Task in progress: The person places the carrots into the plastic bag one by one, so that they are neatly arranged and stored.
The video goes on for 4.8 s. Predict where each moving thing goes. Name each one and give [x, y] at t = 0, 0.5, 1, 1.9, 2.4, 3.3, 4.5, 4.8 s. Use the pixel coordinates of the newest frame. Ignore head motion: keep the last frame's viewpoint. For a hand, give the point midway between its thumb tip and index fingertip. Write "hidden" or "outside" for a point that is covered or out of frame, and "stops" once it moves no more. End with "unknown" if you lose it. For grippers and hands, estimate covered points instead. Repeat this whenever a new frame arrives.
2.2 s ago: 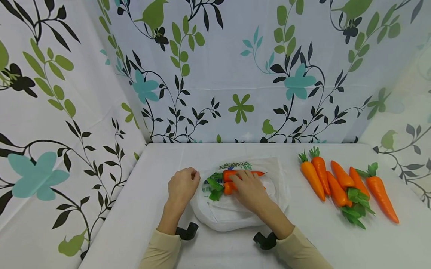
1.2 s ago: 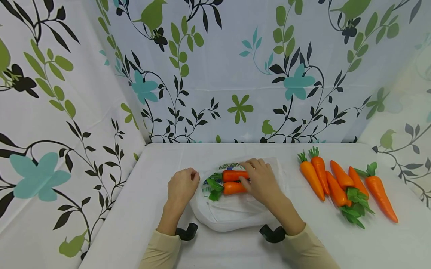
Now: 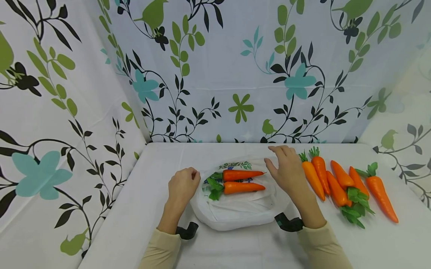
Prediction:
right hand: [264, 154] [272, 152] [282, 152] [292, 156] [296, 158] [300, 164] [298, 169] [298, 170]

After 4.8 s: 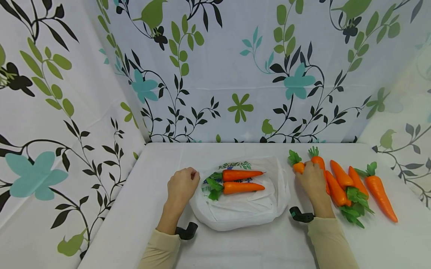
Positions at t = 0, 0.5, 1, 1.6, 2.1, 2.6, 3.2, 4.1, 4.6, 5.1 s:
light orange carrot with broad leaves: [306, 176] [306, 176] [306, 173] [306, 169] [305, 164] [304, 163] [302, 161] [297, 159] [295, 157] [293, 156]
right hand: [297, 170] [297, 170] [296, 167] [298, 161] [297, 158] [297, 156] [294, 154] [289, 152] [287, 150] [285, 150]

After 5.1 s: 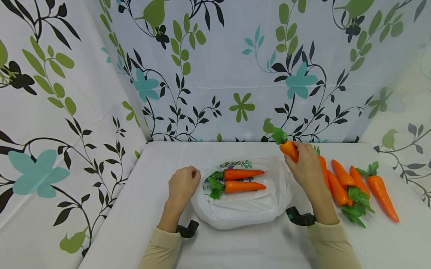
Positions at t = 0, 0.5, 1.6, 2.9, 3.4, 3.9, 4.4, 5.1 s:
light orange carrot with broad leaves: [295, 155] [290, 156] [279, 156] [256, 166] [244, 172] [240, 182] [239, 191] [242, 196]
right hand: [287, 149] [282, 149] [270, 151] [247, 162] [237, 170] [231, 179] [228, 189] [227, 193]

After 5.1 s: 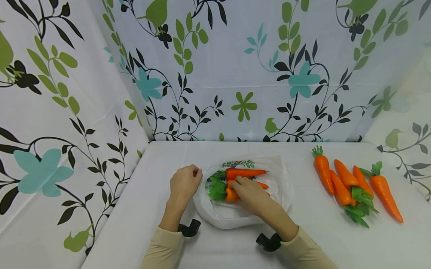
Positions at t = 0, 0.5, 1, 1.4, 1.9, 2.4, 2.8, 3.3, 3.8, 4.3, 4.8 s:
right hand: [229, 193] [232, 194] [232, 193] [232, 192] [235, 184] [244, 174] [251, 168] [260, 163] [270, 159] [275, 156] [283, 154]

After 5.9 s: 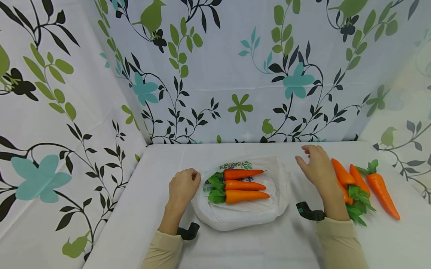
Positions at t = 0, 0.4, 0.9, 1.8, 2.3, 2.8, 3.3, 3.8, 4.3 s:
right hand: [296, 153] [302, 153] [304, 155] [310, 159] [313, 161] [316, 164] [315, 168] [314, 169] [310, 168]

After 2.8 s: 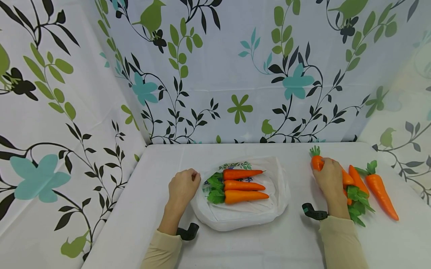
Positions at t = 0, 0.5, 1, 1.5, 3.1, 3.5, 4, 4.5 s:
orange carrot with short spiky stem: [320, 170] [319, 171] [316, 170] [315, 169] [314, 162] [313, 161] [312, 156] [312, 152]
right hand: [315, 165] [315, 169] [313, 169] [309, 168] [311, 163] [310, 161] [310, 157] [311, 154]

